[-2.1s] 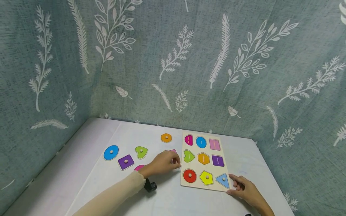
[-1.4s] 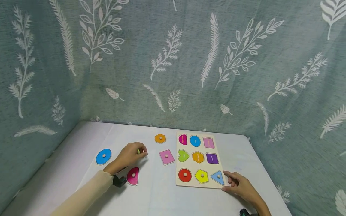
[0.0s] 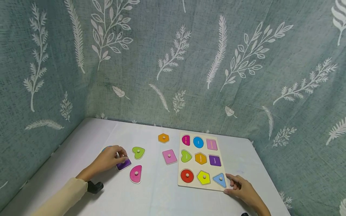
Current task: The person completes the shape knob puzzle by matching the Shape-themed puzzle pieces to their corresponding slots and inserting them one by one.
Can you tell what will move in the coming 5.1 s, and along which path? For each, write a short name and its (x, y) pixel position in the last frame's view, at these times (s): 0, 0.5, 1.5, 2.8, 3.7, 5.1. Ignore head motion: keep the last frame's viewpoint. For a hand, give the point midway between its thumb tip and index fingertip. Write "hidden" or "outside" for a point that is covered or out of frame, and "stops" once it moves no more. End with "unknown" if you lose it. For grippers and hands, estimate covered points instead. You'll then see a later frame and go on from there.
purple square puzzle piece: (123, 163) (123, 162) (124, 162) (146, 156) (166, 157) (197, 161)
left hand: (123, 157) (120, 162) (121, 161) (143, 157) (161, 157) (192, 161)

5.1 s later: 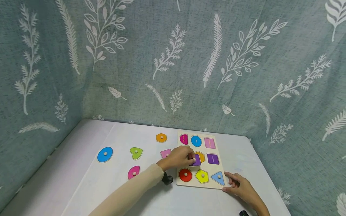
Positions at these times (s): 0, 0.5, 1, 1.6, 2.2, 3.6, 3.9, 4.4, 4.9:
purple square puzzle piece: (195, 160) (204, 159) (208, 160) (210, 160) (211, 158) stops
left hand: (190, 160) (198, 159) (202, 159) (205, 160) (205, 158) (209, 156) (201, 150) (179, 146) (157, 146)

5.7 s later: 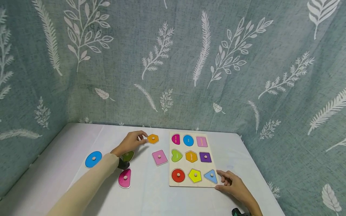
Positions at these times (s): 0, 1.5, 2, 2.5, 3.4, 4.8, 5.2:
orange hexagon puzzle piece: (153, 139) (154, 139) (153, 139) (154, 139) (162, 145) (189, 154) (192, 156)
left hand: (144, 139) (150, 138) (150, 138) (151, 138) (159, 145) (184, 153) (188, 154)

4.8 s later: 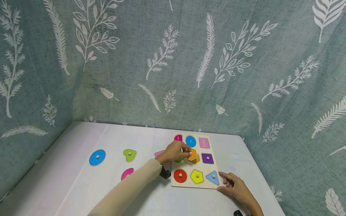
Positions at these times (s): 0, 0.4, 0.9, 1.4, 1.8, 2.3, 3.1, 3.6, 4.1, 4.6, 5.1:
left hand: (187, 154) (190, 154) (191, 155) (190, 156) (190, 155) (177, 150) (147, 149) (132, 152) (126, 154) stops

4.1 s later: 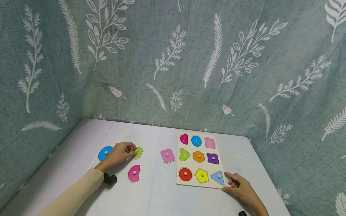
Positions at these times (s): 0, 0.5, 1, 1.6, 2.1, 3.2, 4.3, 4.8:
green heart puzzle piece: (137, 152) (137, 153) (137, 152) (141, 151) (148, 150) (163, 151) (179, 155) (183, 155)
left hand: (133, 151) (133, 151) (133, 151) (137, 150) (144, 149) (159, 149) (175, 152) (178, 153)

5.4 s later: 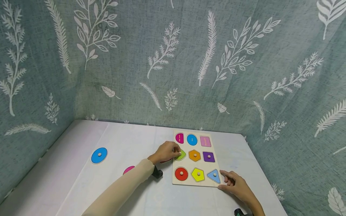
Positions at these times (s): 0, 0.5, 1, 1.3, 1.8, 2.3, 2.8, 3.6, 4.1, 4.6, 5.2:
pink rectangle puzzle piece: (163, 157) (163, 157) (163, 157) (163, 157) (163, 157) (163, 157) (163, 157) (163, 156) (163, 156) (164, 152) (174, 149)
left hand: (176, 153) (176, 153) (167, 150) (159, 148) (149, 150) (150, 153) (157, 152) (159, 155) (159, 155) (160, 151) (169, 148)

